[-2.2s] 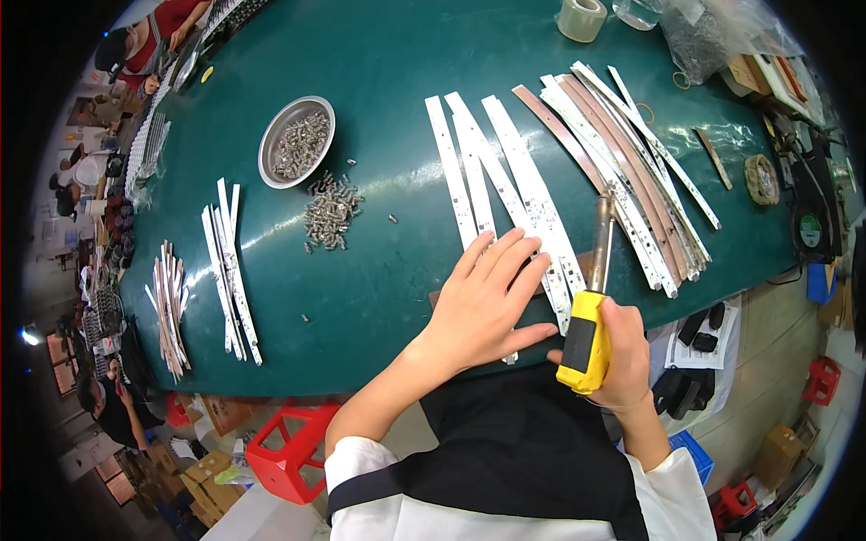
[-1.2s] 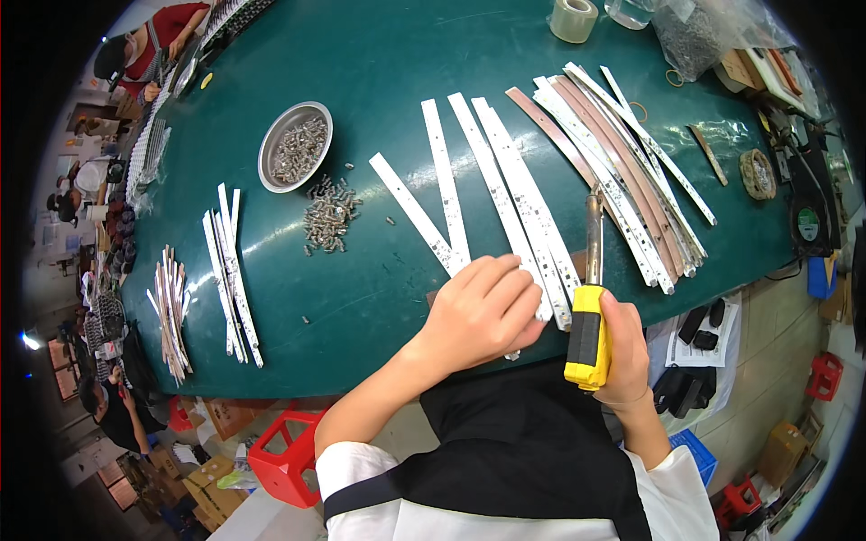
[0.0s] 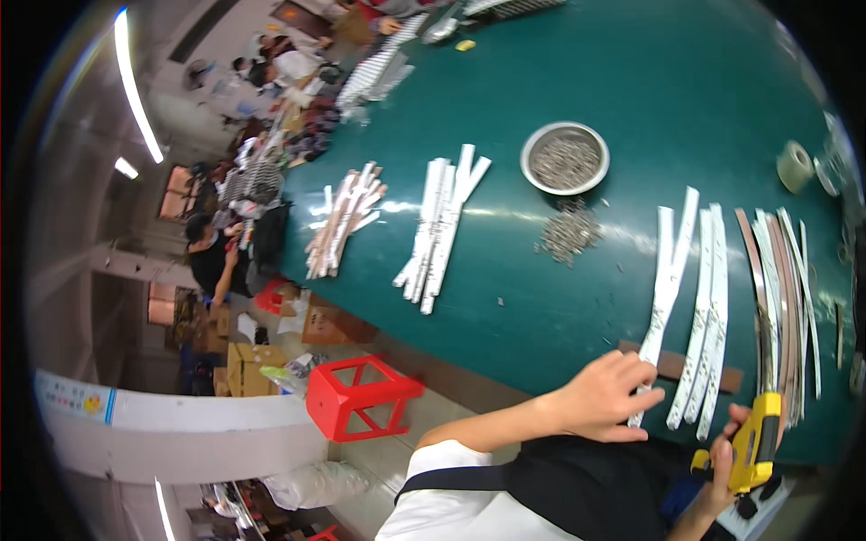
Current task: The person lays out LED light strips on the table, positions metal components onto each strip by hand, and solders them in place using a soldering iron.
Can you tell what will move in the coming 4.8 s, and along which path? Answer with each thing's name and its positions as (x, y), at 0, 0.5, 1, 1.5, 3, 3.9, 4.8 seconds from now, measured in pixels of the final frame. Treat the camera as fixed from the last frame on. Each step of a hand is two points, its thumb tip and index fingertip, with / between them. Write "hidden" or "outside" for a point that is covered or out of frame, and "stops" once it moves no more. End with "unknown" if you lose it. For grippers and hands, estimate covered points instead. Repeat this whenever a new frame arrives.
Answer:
yellow soldering gun: (758, 426) (761, 427) (762, 423) (758, 431) (759, 430) (820, 429) (735, 411)
white LED strip: (670, 295) (664, 289) (669, 285) (665, 287) (656, 318) stops
white LED strip: (658, 319) (677, 318) (674, 326) (672, 323) stops
left hand: (638, 428)/(656, 394) (636, 424)/(651, 400) (653, 375)/(669, 312) (640, 395)/(666, 342) (675, 408)/(705, 366) (615, 275)/(628, 261) (642, 298)/(648, 291)
right hand: (728, 441)/(779, 397) (733, 438)/(781, 398) (736, 442)/(778, 396) (726, 450)/(778, 398) (735, 460)/(753, 407) (785, 450)/(833, 396) (706, 438)/(744, 377)

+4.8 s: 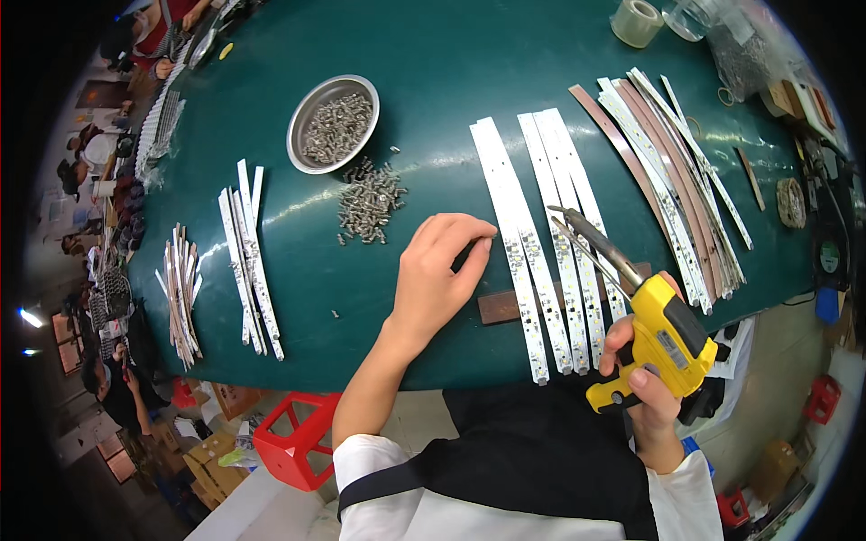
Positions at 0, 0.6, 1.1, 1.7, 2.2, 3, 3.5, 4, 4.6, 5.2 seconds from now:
yellow soldering gun: (659, 322) (640, 332) (635, 332) (607, 331) (610, 328) (643, 328) (669, 328) (667, 331) (653, 327) (653, 325)
white LED strip: (516, 252) (516, 252) (516, 252) (516, 252) (516, 252) (516, 252) (516, 252) (496, 255) (460, 258) (460, 258)
small metal spring: (498, 233) (507, 241) (508, 242) (491, 244) (490, 243) (489, 243) (447, 251) stops
left hand: (483, 237)/(487, 227) (492, 244)/(496, 237) (492, 249)/(500, 242) (479, 249)/(478, 242) (480, 247)/(478, 241) (483, 246)/(479, 240) (402, 206)/(401, 199) (514, 275)/(521, 268) (502, 234)/(505, 225) (511, 232)/(516, 225)
right hand: (636, 371)/(653, 274) (610, 383)/(636, 279) (604, 383)/(631, 281) (581, 380)/(596, 288) (583, 381)/(599, 285) (614, 378)/(643, 271) (641, 372)/(669, 272) (637, 376)/(665, 276) (624, 375)/(650, 276) (625, 371)/(649, 275)

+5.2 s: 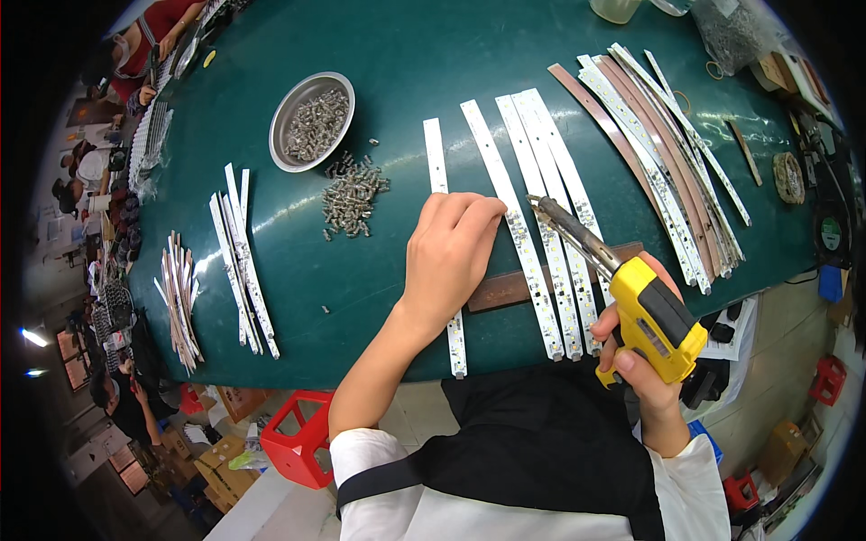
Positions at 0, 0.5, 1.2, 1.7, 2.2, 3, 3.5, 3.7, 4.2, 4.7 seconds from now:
yellow soldering gun: (645, 307) (644, 306) (635, 305) (625, 300) (628, 303) (661, 309) (694, 309) (694, 307) (693, 307) (678, 310)
white LED strip: (518, 226) (518, 226) (518, 226) (518, 226) (518, 226) (518, 226) (507, 226) (473, 231) (459, 234) (459, 234)
small metal spring: (506, 212) (505, 213) (506, 213) (507, 214) (506, 214) (506, 215) (491, 212) (460, 215) (451, 219) hidden
left hand: (495, 217)/(499, 209) (496, 218)/(499, 212) (493, 222)/(496, 212) (493, 221)/(494, 211) (492, 222)/(493, 212) (492, 223)/(492, 211) (524, 306)/(533, 275) (488, 302)/(489, 282) (367, 219)/(360, 209) (521, 215)/(522, 203)
right hand: (617, 356)/(640, 255) (614, 358)/(637, 254) (608, 355)/(627, 257) (600, 351)/(614, 257) (603, 352)/(619, 256) (629, 362)/(655, 253) (665, 352)/(693, 252) (667, 345)/(693, 247) (669, 344)/(692, 250) (651, 354)/(680, 253)

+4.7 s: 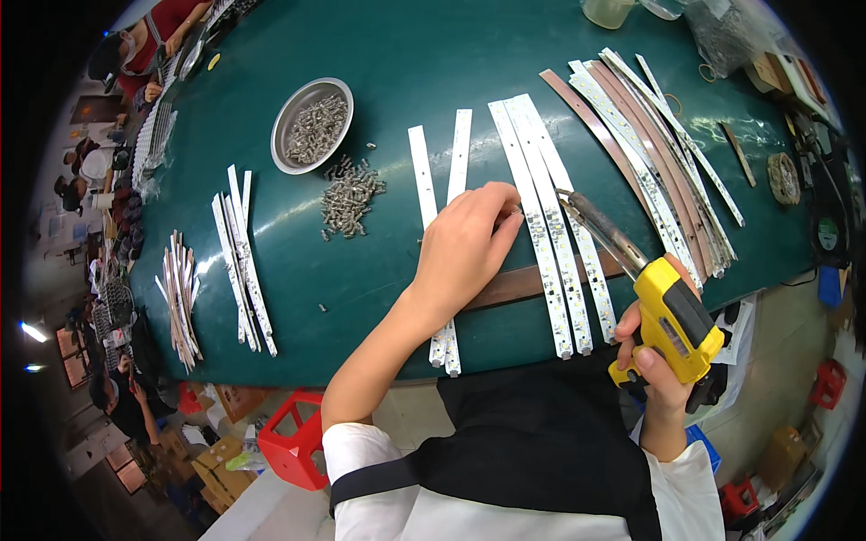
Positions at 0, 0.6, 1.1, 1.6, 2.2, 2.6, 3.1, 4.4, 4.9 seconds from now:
yellow soldering gun: (667, 308) (666, 305) (673, 289) (672, 295) (671, 300) (668, 300) (660, 302) (636, 303) (641, 301)
right hand: (639, 351)/(670, 252) (637, 347)/(665, 258) (651, 327)/(657, 268) (647, 337)/(670, 259) (642, 342)/(668, 251) (638, 346)/(666, 250) (633, 348)/(656, 251) (610, 348)/(629, 259) (617, 345)/(634, 255)

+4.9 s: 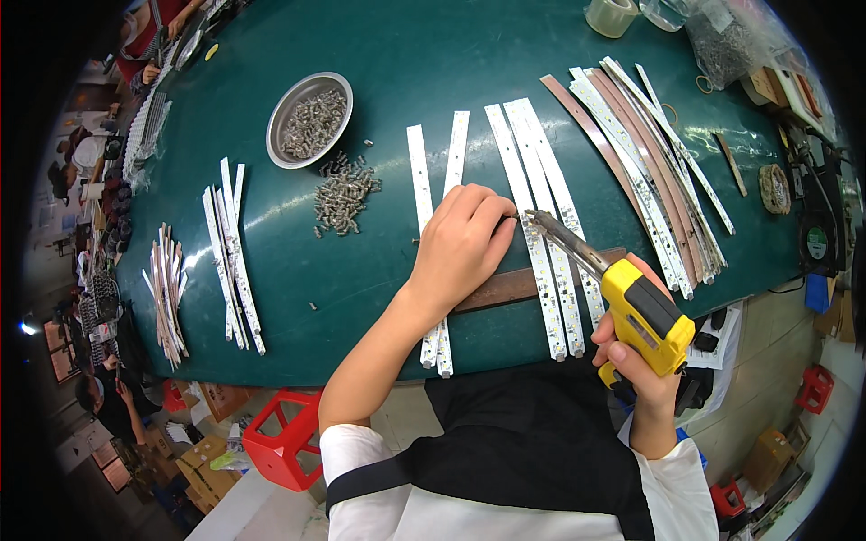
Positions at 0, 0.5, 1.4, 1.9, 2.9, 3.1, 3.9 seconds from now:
yellow soldering gun: (635, 304) (650, 308) (677, 305) (679, 301) (674, 308) (675, 310) (667, 308)
white LED strip: (532, 230) (532, 230) (465, 241) stops
small metal spring: (518, 216) (518, 216) (454, 226) stops
small metal spring: hidden hidden hidden hidden (432, 205) (534, 213) (540, 213)
right hand: (611, 347)/(628, 260) (618, 352)/(640, 259) (653, 342)/(678, 253) (654, 339)/(670, 256) (649, 347)/(675, 257) (650, 350)/(677, 261) (638, 348)/(665, 261)

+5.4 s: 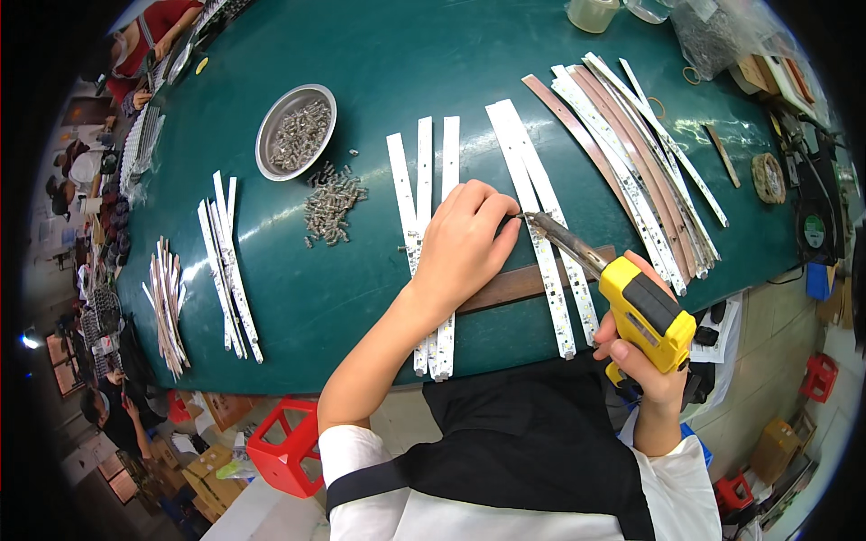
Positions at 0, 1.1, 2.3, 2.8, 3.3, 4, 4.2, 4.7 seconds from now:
yellow soldering gun: (636, 302) (672, 303) stops
left hand: (510, 223)/(511, 211) (357, 152)/(348, 148) (533, 207)/(537, 196) (535, 213)/(536, 205) (537, 211)/(534, 204) (534, 211)/(535, 206) (534, 211)/(535, 206) (530, 217)/(534, 208)
right hand: (611, 346)/(628, 256) (649, 341)/(670, 253) (647, 344)/(664, 260) stops

